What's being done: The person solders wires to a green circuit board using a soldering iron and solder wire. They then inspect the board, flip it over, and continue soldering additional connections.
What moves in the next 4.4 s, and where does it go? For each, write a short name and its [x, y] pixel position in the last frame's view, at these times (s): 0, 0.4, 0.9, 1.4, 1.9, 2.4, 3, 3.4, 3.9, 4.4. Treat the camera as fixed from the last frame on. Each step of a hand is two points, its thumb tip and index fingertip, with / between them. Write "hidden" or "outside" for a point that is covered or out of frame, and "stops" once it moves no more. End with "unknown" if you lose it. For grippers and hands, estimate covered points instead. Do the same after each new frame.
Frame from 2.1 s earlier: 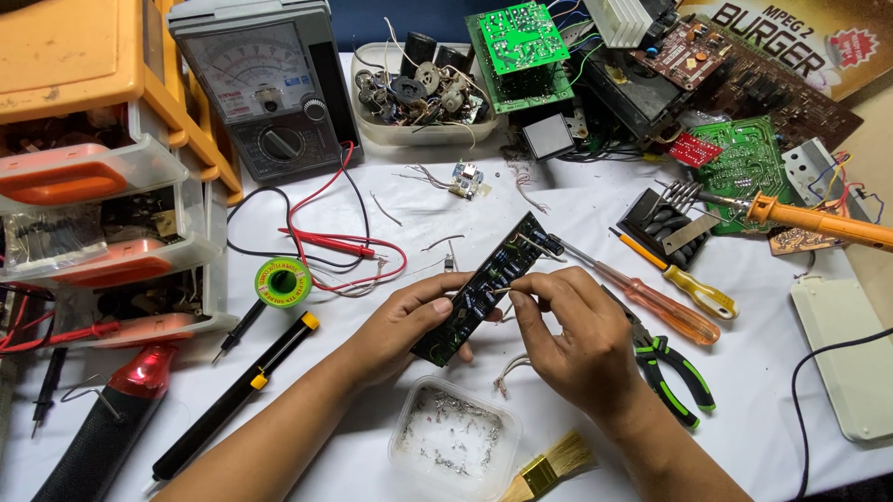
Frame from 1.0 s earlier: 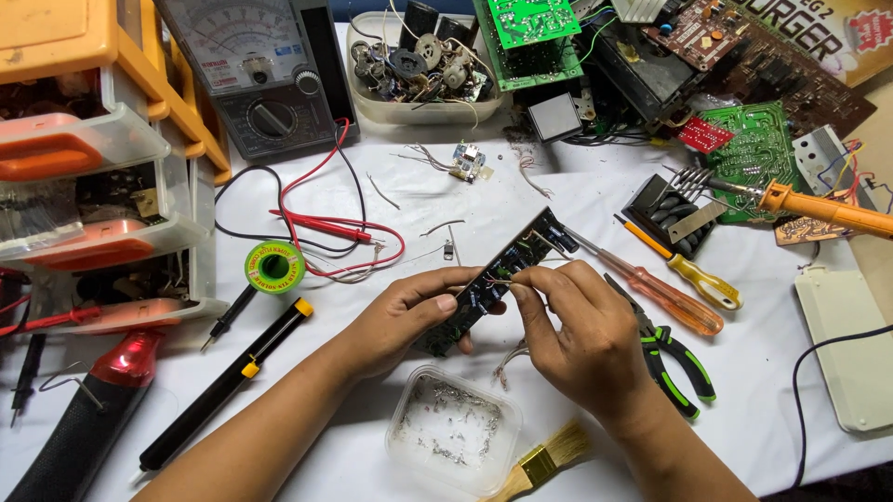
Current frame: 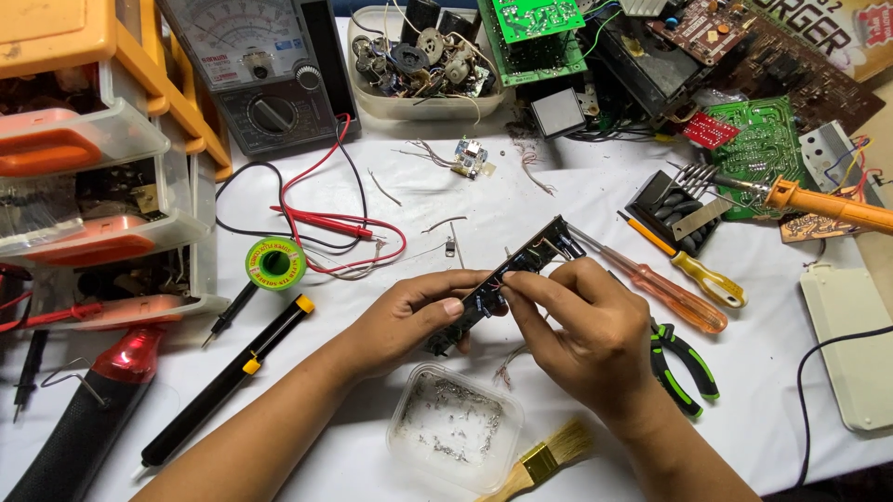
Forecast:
long narrow green circuit board: [500, 284] [497, 287] [495, 290] [495, 290] [492, 279] [496, 277] [492, 277] [490, 276] [492, 277] [492, 263]
long thin beige wire: hidden hidden hidden hidden hidden [538, 315] [531, 317] [531, 312] [536, 313] [561, 305]
left hand: [462, 305]/[495, 279] [467, 309]/[500, 283] [463, 300]/[499, 285] [464, 301]/[496, 281] [458, 293]/[489, 268] [467, 319]/[489, 268] [470, 326]/[485, 267] [474, 329]/[483, 264] [474, 325]/[488, 264] [470, 307]/[483, 250]
right hand: [513, 286]/[514, 276] [514, 286]/[513, 279] [512, 283]/[511, 279] [509, 289]/[504, 279] [509, 283]/[514, 276] [495, 280]/[502, 279] [490, 285]/[497, 282] [491, 286]/[495, 287] [492, 288]/[497, 289] [516, 272]/[511, 267]

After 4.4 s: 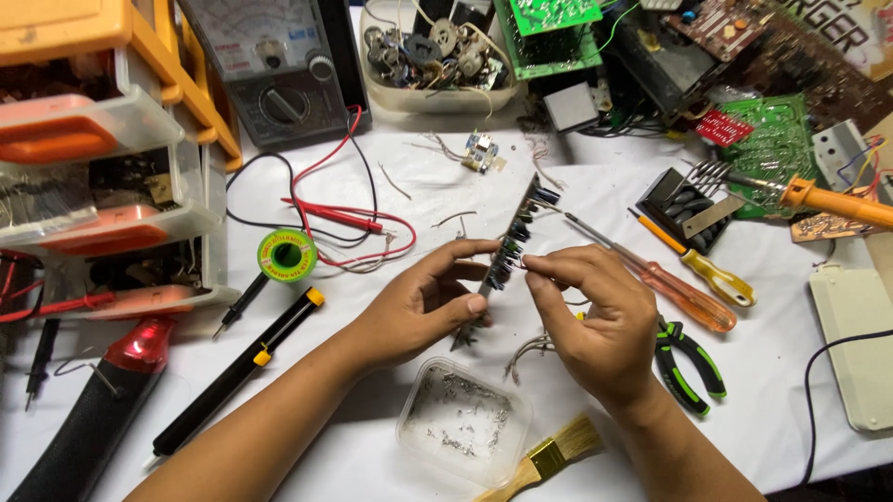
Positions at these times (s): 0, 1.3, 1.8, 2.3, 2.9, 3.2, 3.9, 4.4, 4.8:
orange soldering iron: [822, 199] [822, 199] [822, 199] [822, 199] [844, 204] outside [707, 311] [693, 313] [690, 312]
long thin beige wire: [575, 303] [502, 324] [351, 342] [423, 362] [399, 307] [390, 296] [483, 334] stops
left hand: [482, 303]/[495, 246] [563, 234]/[591, 196] [429, 212]/[434, 211] [462, 272]/[456, 287] [468, 251]/[473, 262] [468, 250]/[473, 261] [475, 254]/[465, 275] [474, 256]/[468, 279] [477, 258]/[471, 281]
right hand: [530, 269]/[525, 264] [581, 221]/[579, 205] [729, 284]/[741, 242] [839, 275]/[849, 270] outside/[877, 203] outside [724, 325]/[716, 294] [705, 325]/[697, 298] [704, 323]/[694, 296]

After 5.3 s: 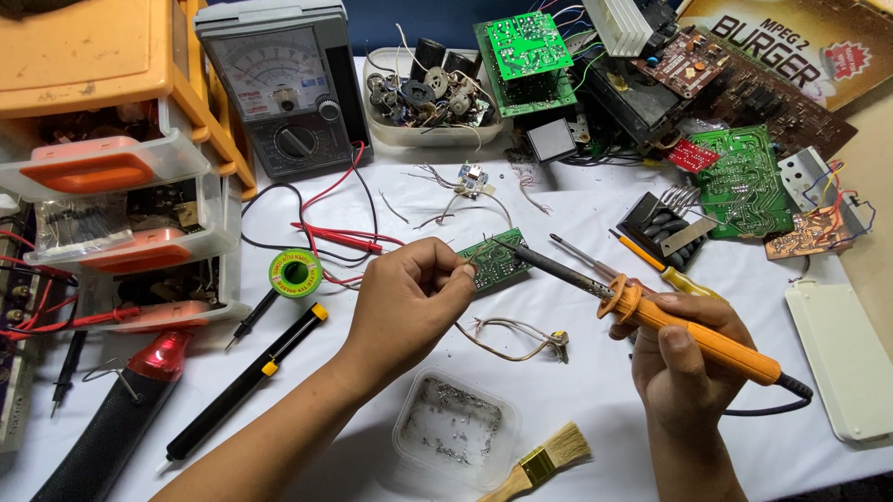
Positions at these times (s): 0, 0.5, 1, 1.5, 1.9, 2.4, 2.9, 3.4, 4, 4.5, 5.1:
long narrow green circuit board: [483, 264] [483, 264] [483, 264] [483, 264] [483, 264] [483, 264] [483, 264] [483, 264] [483, 264] [486, 270] [494, 244]
orange soldering iron: [663, 319] [674, 322] [697, 318] outside [890, 219] [828, 210] [798, 223] [789, 223] stops
long thin beige wire: [474, 342] [474, 340] [476, 334] [468, 293] [463, 311] [463, 320] [462, 322] [466, 324] [491, 356] [516, 342] [593, 334]
left hand: [467, 273]/[462, 291] [466, 272]/[461, 290] [472, 271]/[473, 275] [427, 236]/[434, 230] [424, 245]/[430, 237] [427, 248]/[434, 239] [433, 252]/[439, 244] [436, 250]/[442, 243] [476, 273]/[487, 274] [469, 294]/[478, 251] [470, 264]/[484, 240]
right hand: [671, 327]/[666, 306] [680, 327]/[677, 306] [706, 322]/[698, 302] outside outside [853, 190]/[843, 205] [819, 208]/[809, 218] [805, 269]/[794, 305] [488, 277]/[480, 251] [566, 263]/[563, 253] [580, 260]/[576, 256]

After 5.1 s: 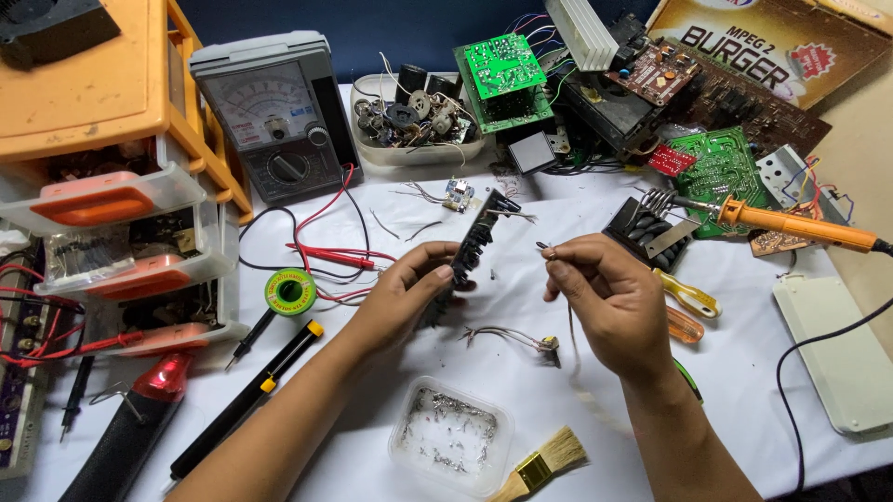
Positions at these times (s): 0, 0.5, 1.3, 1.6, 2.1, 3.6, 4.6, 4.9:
long narrow green circuit board: [470, 252] [482, 274] stops
long thin beige wire: [572, 335] [549, 373] [516, 364] [516, 367] [513, 373] [511, 365] [499, 359] [497, 357]
left hand: [453, 273]/[468, 250] [464, 300]/[478, 278] [470, 312]/[483, 284] [471, 316]/[482, 285] [474, 315]/[483, 287] [478, 321]/[487, 288] stops
right hand: [556, 264]/[552, 260] [514, 285]/[512, 277] [504, 292]/[503, 291] [502, 295]/[504, 296] [497, 297]/[501, 303] [494, 297]/[501, 300] [490, 298]/[488, 293] [492, 299]/[488, 291]

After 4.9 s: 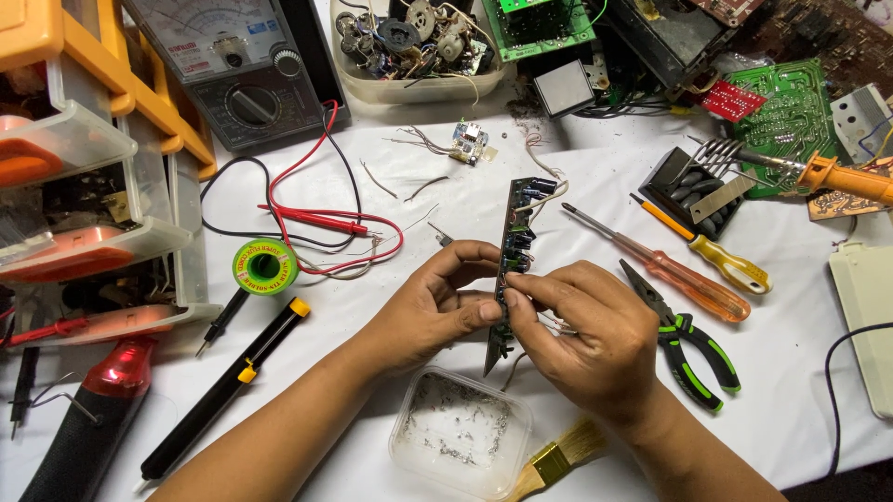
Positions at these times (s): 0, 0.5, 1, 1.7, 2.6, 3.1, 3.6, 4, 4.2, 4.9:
long thin beige wire: [520, 358] [517, 356] [514, 351] [518, 352] [513, 340] [515, 341] [521, 333] [516, 334] [517, 329] [512, 341]
right hand: [515, 285]/[510, 276] [520, 285]/[515, 282] [518, 285]/[514, 276] [522, 283]/[516, 278] [521, 279]/[517, 279] [522, 282]/[516, 277] [516, 286]/[515, 281] [516, 279]/[517, 280] [520, 276]/[521, 280] [524, 268]/[512, 269]

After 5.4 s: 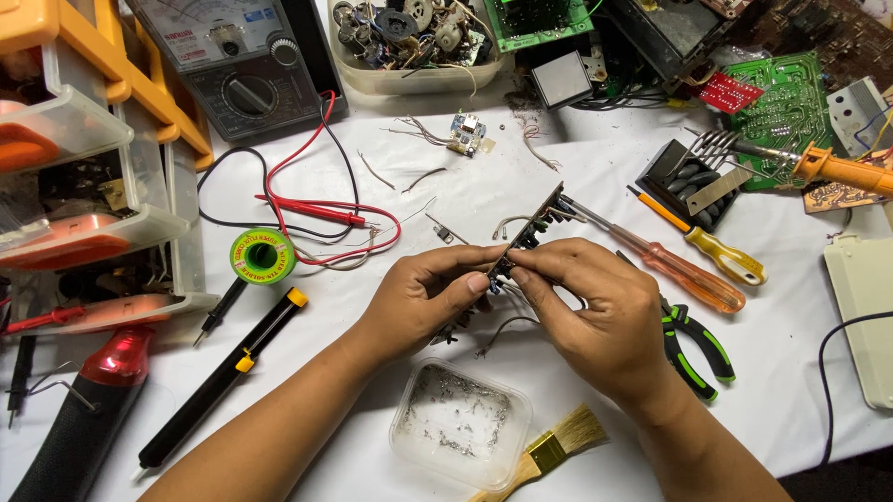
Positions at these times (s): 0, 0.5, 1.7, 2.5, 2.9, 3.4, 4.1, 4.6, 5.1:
long thin beige wire: [519, 318] [520, 333] [522, 337] [526, 312] [528, 336] [521, 335] [516, 333] [515, 331] [513, 339]

